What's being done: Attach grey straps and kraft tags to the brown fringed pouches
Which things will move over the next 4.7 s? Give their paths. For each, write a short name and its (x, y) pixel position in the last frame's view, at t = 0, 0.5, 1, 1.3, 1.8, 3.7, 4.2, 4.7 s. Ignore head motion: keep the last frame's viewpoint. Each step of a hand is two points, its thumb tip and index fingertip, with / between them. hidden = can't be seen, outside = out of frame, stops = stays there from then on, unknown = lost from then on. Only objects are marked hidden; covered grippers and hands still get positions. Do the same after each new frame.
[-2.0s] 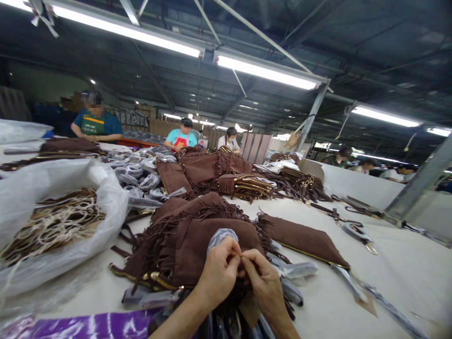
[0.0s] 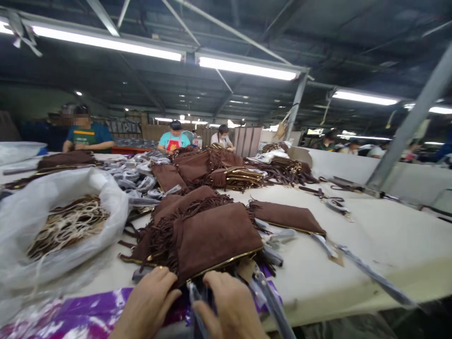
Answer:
brown fringed pouch: (214, 240) (207, 235) (224, 211) (295, 170) (295, 219) hidden hidden (296, 218)
brown fringed pouch: (184, 203) (184, 203) (184, 203) (184, 203) (188, 216) (184, 234) stops
right hand: (202, 301)/(203, 289) (256, 256)/(249, 252) (258, 213)/(245, 201) (319, 166)/(312, 155) (284, 232)/(280, 229) unknown

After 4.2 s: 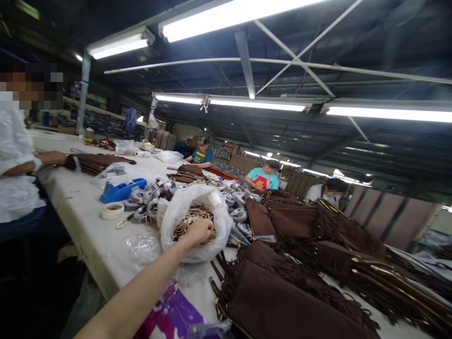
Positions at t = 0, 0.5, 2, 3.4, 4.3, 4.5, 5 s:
brown fringed pouch: (286, 306) (286, 306) (286, 306) (278, 319) outside stops
kraft tag with string: hidden (285, 288) hidden outside hidden hidden outside
left hand: (219, 224)/(217, 222) (290, 273)/(281, 273) outside outside outside outside outside

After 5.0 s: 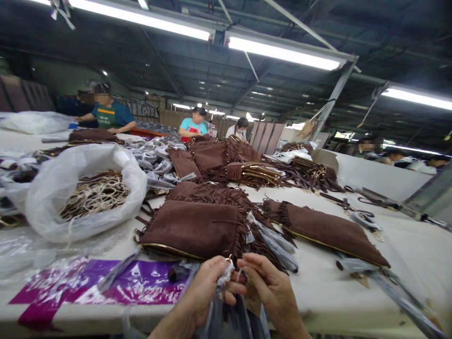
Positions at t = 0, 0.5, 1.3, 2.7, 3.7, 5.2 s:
kraft tag with string: (253, 299) (253, 294) (249, 291) (257, 286) (257, 286) (238, 252)
grey wrapped wrist strap: (224, 281) (226, 280) (229, 282) (235, 286) (235, 286) (240, 276)
left hand: (233, 258)/(234, 268) (236, 262)/(234, 273) (237, 265)/(237, 275) (237, 232)/(236, 245) (234, 257)/(233, 267) (232, 246)/(244, 238)
right hand: (245, 268)/(240, 260) (250, 270)/(248, 281) (244, 263)/(240, 273) (237, 253)/(237, 264) (240, 251)/(243, 265) (234, 273)/(240, 236)

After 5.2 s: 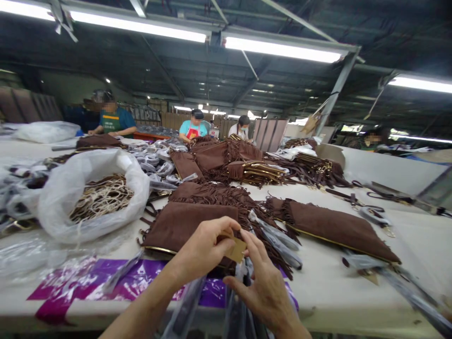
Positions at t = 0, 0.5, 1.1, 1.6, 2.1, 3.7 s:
brown fringed pouch: (192, 228) (202, 234) (201, 222) (201, 222) (201, 222) (207, 223)
kraft tag with string: (236, 250) (228, 276) stops
grey wrapped wrist strap: (242, 273) (254, 269) stops
left hand: (231, 244)/(242, 235) (201, 260)/(213, 243) (131, 240)/(140, 231) (119, 248)/(131, 231) (124, 241)/(132, 241) (195, 227)/(195, 231)
right hand: (236, 270)/(241, 234) (251, 269)/(240, 256) unknown

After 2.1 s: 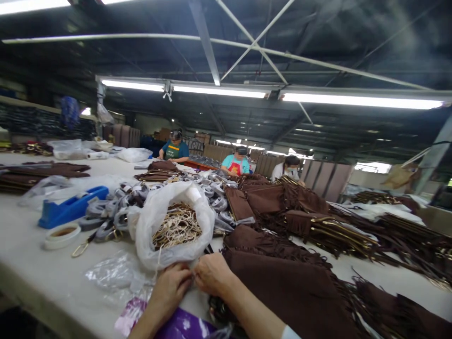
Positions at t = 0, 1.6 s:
left hand: (191, 279)/(196, 282) (277, 298)/(275, 303)
right hand: (199, 275)/(200, 278) outside

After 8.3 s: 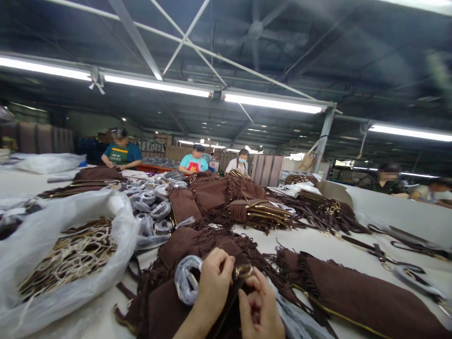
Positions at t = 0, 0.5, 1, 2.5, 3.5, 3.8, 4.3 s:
brown fringed pouch: (180, 309) (180, 309) (180, 309) (180, 309) (180, 309) (180, 309) (214, 331)
coiled grey wrapped strap: (189, 279) (188, 279) (190, 279) (190, 282) (190, 282) (190, 282) (199, 317)
left hand: (230, 253)/(228, 269) (239, 273)/(233, 287) (242, 282)/(243, 293) (240, 282)/(239, 284) (237, 285)/(236, 285) (233, 278)/(236, 269) outside/(209, 295)
right hand: (245, 289)/(253, 268) (248, 243)/(245, 235) (236, 239)/(230, 232) (240, 273)/(240, 280) (239, 280)/(241, 299) (248, 286)/(239, 283) unknown

